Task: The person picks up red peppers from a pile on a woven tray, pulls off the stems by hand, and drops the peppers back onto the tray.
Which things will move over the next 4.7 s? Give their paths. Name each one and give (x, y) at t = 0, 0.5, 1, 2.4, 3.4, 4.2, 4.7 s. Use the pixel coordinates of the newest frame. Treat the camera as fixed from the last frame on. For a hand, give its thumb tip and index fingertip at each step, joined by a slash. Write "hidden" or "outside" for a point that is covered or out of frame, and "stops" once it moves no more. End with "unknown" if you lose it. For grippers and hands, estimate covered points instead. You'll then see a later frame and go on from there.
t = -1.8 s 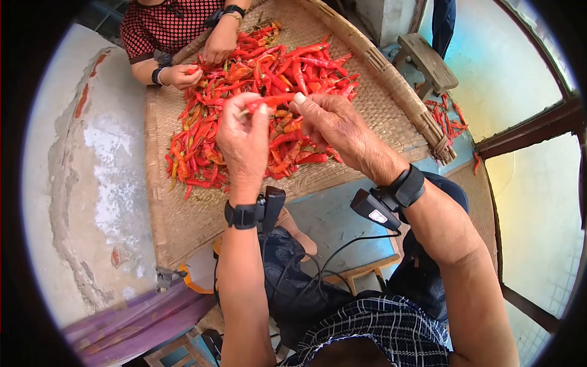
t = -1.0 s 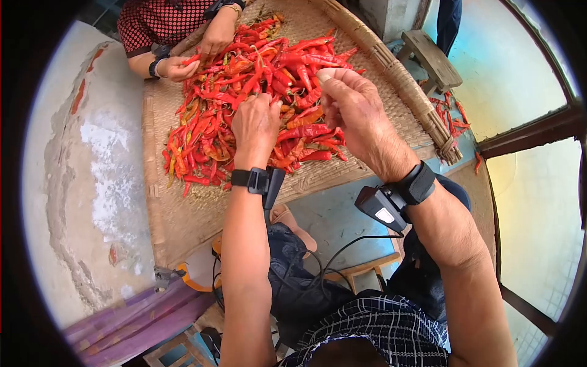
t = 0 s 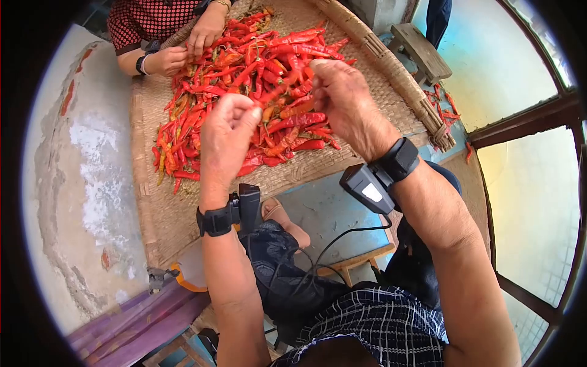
orange-yellow pepper: hidden (276, 107) (287, 105) (198, 58) hidden hidden hidden
left hand: (261, 111)/(258, 105) (269, 115)/(260, 114) (279, 117)/(271, 111) (215, 68)/(201, 64) (300, 96)/(291, 82) (258, 95)/(257, 91) (267, 114)/(257, 110)
right hand: (309, 64)/(312, 71) (305, 67)/(307, 77) (286, 86)/(287, 104) (302, 78)/(311, 87) (347, 34)/(336, 37) (300, 66)/(301, 83) (312, 57)/(313, 74)

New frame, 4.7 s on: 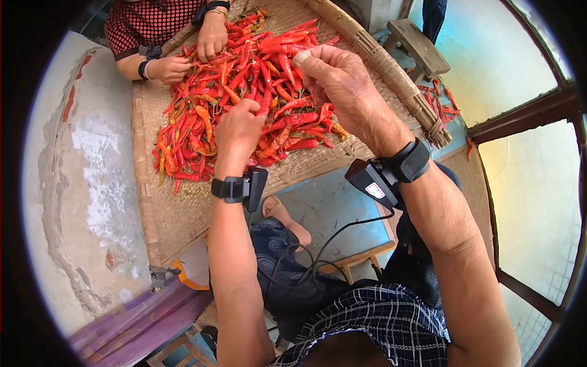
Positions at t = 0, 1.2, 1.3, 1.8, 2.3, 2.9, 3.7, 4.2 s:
handful of red peppers: hidden hidden hidden hidden (305, 67) (271, 77) hidden hidden
left hand: (261, 115)/(252, 111) (254, 128)/(241, 130) (247, 122)/(238, 124) (260, 114)/(257, 113) (320, 85)/(313, 59) (268, 93)/(257, 77) (184, 111)/(184, 99) (196, 90)/(200, 71)
right hand: (297, 58)/(299, 74) (302, 60)/(306, 73) (294, 69)/(297, 83) (294, 67)/(300, 81) (358, 23)/(357, 32) (360, 23)/(358, 29) (277, 60)/(281, 74) (234, 135)/(241, 136)

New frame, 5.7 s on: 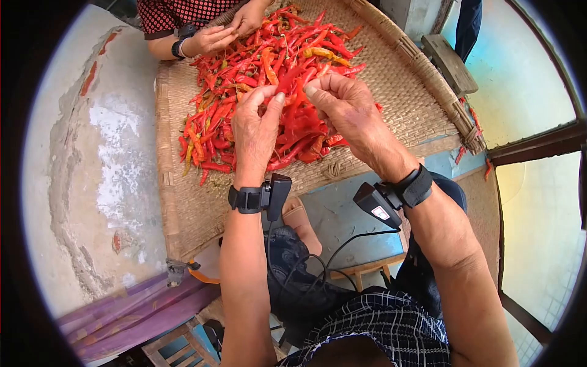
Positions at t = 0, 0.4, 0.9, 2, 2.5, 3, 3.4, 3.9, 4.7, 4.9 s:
broad red pepper: (292, 81) (309, 99) hidden hidden hidden hidden hidden hidden hidden hidden
curved red pepper: hidden hidden hidden hidden (266, 71) (308, 68) (218, 59) hidden hidden hidden
wrinkled red pepper: hidden hidden hidden hidden hidden hidden hidden hidden (240, 81) (252, 82)
left hand: (281, 98)/(275, 93) (303, 111)/(299, 106) (282, 106)/(276, 102) (290, 116)/(286, 107) (281, 90)/(279, 80) (290, 98)/(289, 86) (233, 91)/(224, 84) (253, 111)/(248, 110) (273, 110)/(259, 103) (260, 92)/(250, 82)
right hand: (308, 90)/(306, 99) (315, 86)/(313, 91) (331, 72)/(325, 81) (335, 65)/(334, 82) (293, 113)/(299, 113) (291, 90)/(297, 108) (340, 60)/(339, 68) (297, 101)/(304, 116) (328, 72)/(327, 83) (312, 88)/(310, 99)

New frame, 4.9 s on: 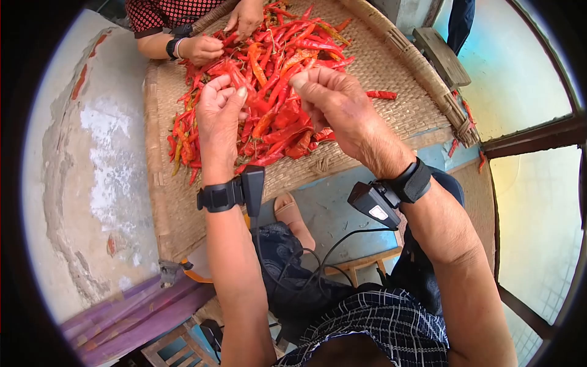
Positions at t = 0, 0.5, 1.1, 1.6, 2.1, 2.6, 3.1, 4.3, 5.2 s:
wrinkled red pepper: (238, 79) (225, 68) hidden hidden hidden hidden hidden hidden hidden
long orange-red pepper: hidden hidden (262, 92) (233, 62) hidden hidden hidden hidden hidden
straight red pepper: hidden hidden hidden hidden (276, 71) (193, 77) (199, 77) hidden hidden
left hand: (245, 88)/(236, 79) (225, 80)/(216, 68) (243, 107)/(238, 110) (233, 76)/(226, 72) (274, 89)/(265, 88) (266, 90)/(256, 85) (214, 75)/(211, 73) (250, 66)/(248, 56) (298, 82)/(293, 83)
right hand: (297, 82)/(295, 93) (278, 106)/(279, 105) (295, 88)/(290, 95) (326, 60)/(324, 69) (335, 57)/(329, 69) (329, 55)/(324, 64) (334, 55)/(330, 67) (351, 60)/(344, 70) (354, 54)/(347, 63)

